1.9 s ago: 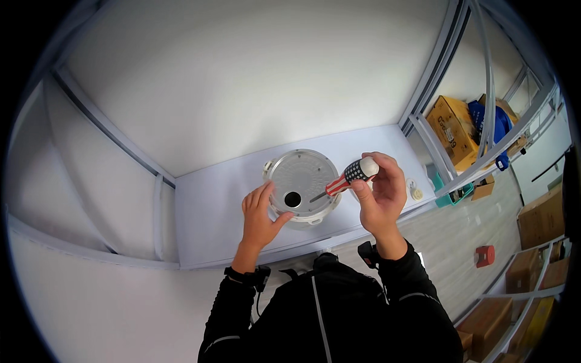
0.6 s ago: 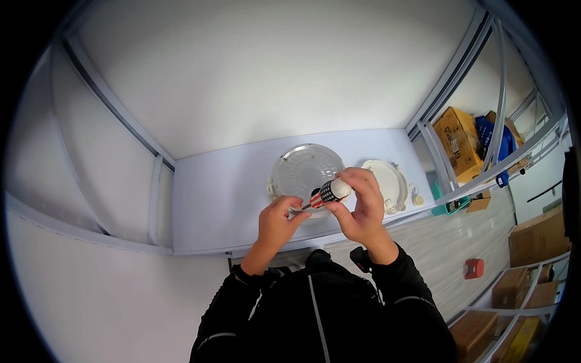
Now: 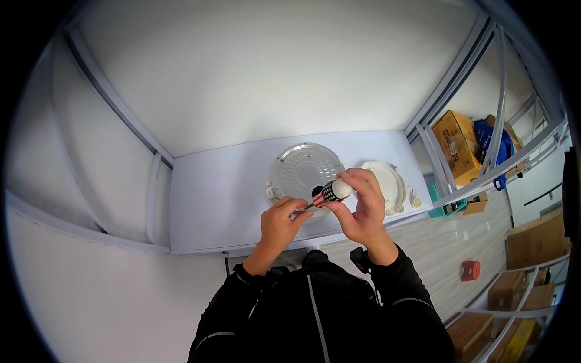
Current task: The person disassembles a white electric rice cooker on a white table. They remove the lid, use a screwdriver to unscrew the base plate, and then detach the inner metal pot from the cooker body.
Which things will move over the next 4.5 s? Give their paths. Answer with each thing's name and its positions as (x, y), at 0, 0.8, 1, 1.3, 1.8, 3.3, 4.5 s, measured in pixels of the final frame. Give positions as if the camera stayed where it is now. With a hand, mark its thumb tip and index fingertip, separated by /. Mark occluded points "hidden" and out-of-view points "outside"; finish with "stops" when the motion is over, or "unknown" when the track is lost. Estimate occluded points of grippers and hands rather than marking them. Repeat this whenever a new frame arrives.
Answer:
screwdriver with stars-and-stripes handle: (326, 195) (322, 194) (316, 197) (315, 196) (320, 193) (311, 198) (308, 190)
right hand: (325, 205)/(339, 176) (325, 203)/(327, 171) (318, 205)/(314, 175) (317, 200)/(315, 169) (318, 198)/(320, 168) (324, 199)/(316, 180) (312, 196)/(307, 170)

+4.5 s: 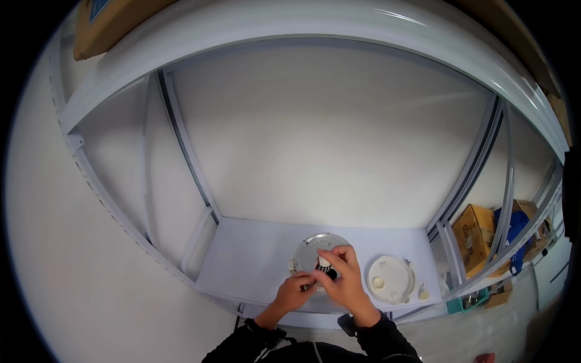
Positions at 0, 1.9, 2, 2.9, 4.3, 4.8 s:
screwdriver with stars-and-stripes handle: (322, 268) (334, 258) (336, 260) (359, 268) (301, 285) (270, 290)
round metal inner lid plate: (323, 258) (323, 258) (323, 258) (325, 261) (272, 264) (247, 273)
left hand: (315, 287)/(316, 280) (314, 287)/(313, 284) (315, 284)/(315, 282) (303, 270)/(293, 254) (260, 295)/(240, 262) (235, 298)/(221, 268)
right hand: (321, 270)/(321, 249) (330, 267)/(334, 239) (333, 264)/(338, 237) (353, 269)/(359, 250) (295, 290)/(293, 271) (264, 295)/(265, 280)

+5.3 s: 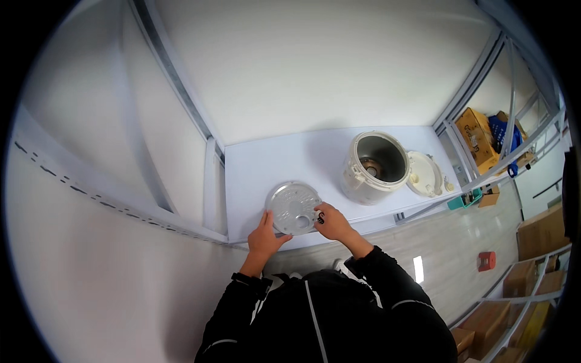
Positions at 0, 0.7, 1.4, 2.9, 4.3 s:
screwdriver with stars-and-stripes handle: (320, 218) (347, 213) (392, 161) (434, 159) (443, 157)
round metal inner lid plate: (294, 208) (301, 205) (306, 201) stops
left hand: (289, 238)/(268, 210) (309, 223)/(290, 197) (369, 192)/(359, 176) (380, 194)/(376, 189) (364, 189)/(356, 166)
right hand: (315, 223)/(315, 210) (340, 221)/(338, 200) (388, 167)/(389, 152) (444, 150)/(450, 144) (460, 148)/(455, 140)

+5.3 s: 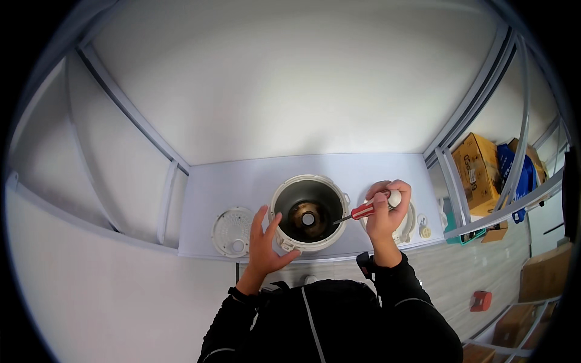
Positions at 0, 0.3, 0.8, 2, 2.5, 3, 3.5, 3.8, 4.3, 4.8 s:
screwdriver with stars-and-stripes handle: (369, 208) (364, 228) (340, 207) (338, 203) (344, 194) (344, 194) (343, 194) (343, 193) (342, 192) (346, 197)
left hand: (298, 251)/(278, 216) (302, 254)/(273, 208) (283, 227)/(275, 204) (281, 220)/(274, 196) (284, 223)/(270, 201) (282, 219)/(272, 199) (278, 215)/(272, 199) stops
right hand: (371, 192)/(386, 184) (348, 224)/(354, 217) (334, 212)/(337, 189) (342, 207)/(336, 187) (340, 198)/(333, 183) (342, 198)/(336, 182) (340, 198)/(333, 183) (340, 197)/(333, 183) (338, 195)/(333, 182) (334, 195)/(339, 186)

